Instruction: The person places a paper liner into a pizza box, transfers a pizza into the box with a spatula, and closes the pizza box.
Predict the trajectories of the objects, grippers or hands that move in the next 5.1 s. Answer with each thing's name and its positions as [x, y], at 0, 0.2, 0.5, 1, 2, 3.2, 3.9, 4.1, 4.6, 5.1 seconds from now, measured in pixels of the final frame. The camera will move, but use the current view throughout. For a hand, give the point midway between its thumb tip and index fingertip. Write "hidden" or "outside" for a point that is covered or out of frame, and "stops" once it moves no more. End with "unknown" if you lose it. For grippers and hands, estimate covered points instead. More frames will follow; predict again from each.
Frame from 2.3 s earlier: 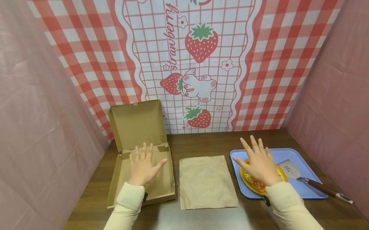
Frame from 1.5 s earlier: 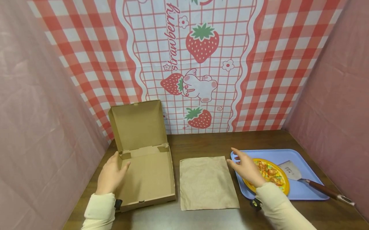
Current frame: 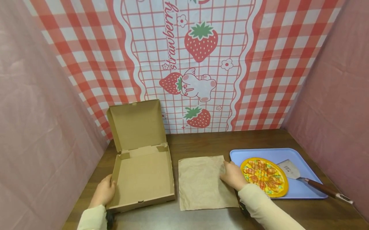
brown paper liner: [205, 183] [205, 183] [205, 183] [204, 183] [204, 177] [193, 162] [172, 163] [166, 164] [156, 169] [152, 172]
right hand: [227, 168] [226, 169] [227, 172] [230, 168] [228, 164] [218, 151] [198, 150] [191, 151] [180, 155] [174, 158]

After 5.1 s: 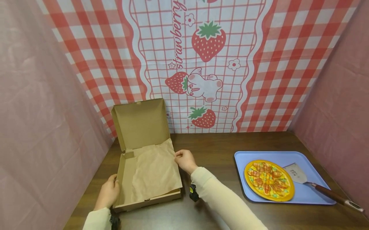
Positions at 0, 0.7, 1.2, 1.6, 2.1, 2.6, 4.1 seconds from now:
brown paper liner: [156, 171] [148, 173] [148, 174] stops
right hand: [178, 158] [174, 158] [174, 162] [171, 161] [170, 161] [172, 158] [249, 152]

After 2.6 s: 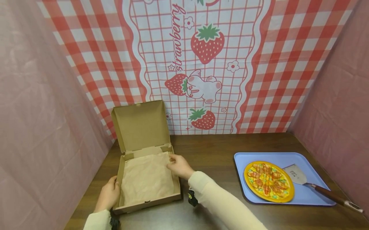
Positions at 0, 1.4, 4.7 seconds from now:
left hand: [121, 177] [121, 178] [196, 160]
right hand: [172, 160] [248, 152] [336, 195]

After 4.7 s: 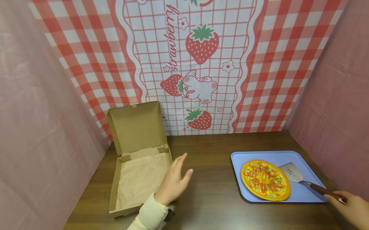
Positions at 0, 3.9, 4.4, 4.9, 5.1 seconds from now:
left hand: [193, 161] [243, 182] stops

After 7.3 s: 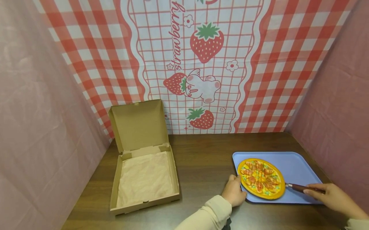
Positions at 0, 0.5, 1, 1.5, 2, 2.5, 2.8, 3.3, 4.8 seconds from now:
toy pizza: [261, 178] [261, 176] [261, 176] [262, 174] [263, 167] [251, 159] [241, 154] [225, 150] [175, 154]
metal spatula with wooden handle: [295, 187] [289, 185] [290, 184] [291, 184] [292, 177] [280, 167] [269, 161] [251, 155] [200, 154]
left hand: [245, 182] [245, 182] [245, 181] [246, 183] [236, 173] [217, 160] [198, 156] [163, 156] [120, 175]
right hand: [307, 188] [302, 185] [302, 185] [305, 184] [305, 179] [293, 169] [281, 163] [262, 157] [210, 152]

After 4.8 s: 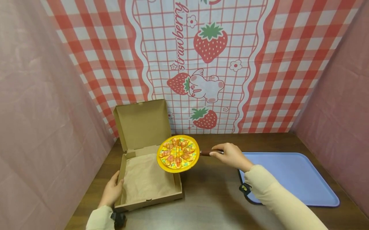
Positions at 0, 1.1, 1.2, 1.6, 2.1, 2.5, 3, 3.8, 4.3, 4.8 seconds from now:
toy pizza: [178, 153] [153, 166] [152, 168] [150, 174] stops
metal spatula with wooden handle: [203, 153] [176, 162] [174, 164] [172, 168] [171, 169] [171, 169] [169, 168] [171, 165] stops
right hand: [213, 152] [186, 162] [185, 163] [182, 167] [181, 168] [182, 169] [181, 168] [182, 165] stops

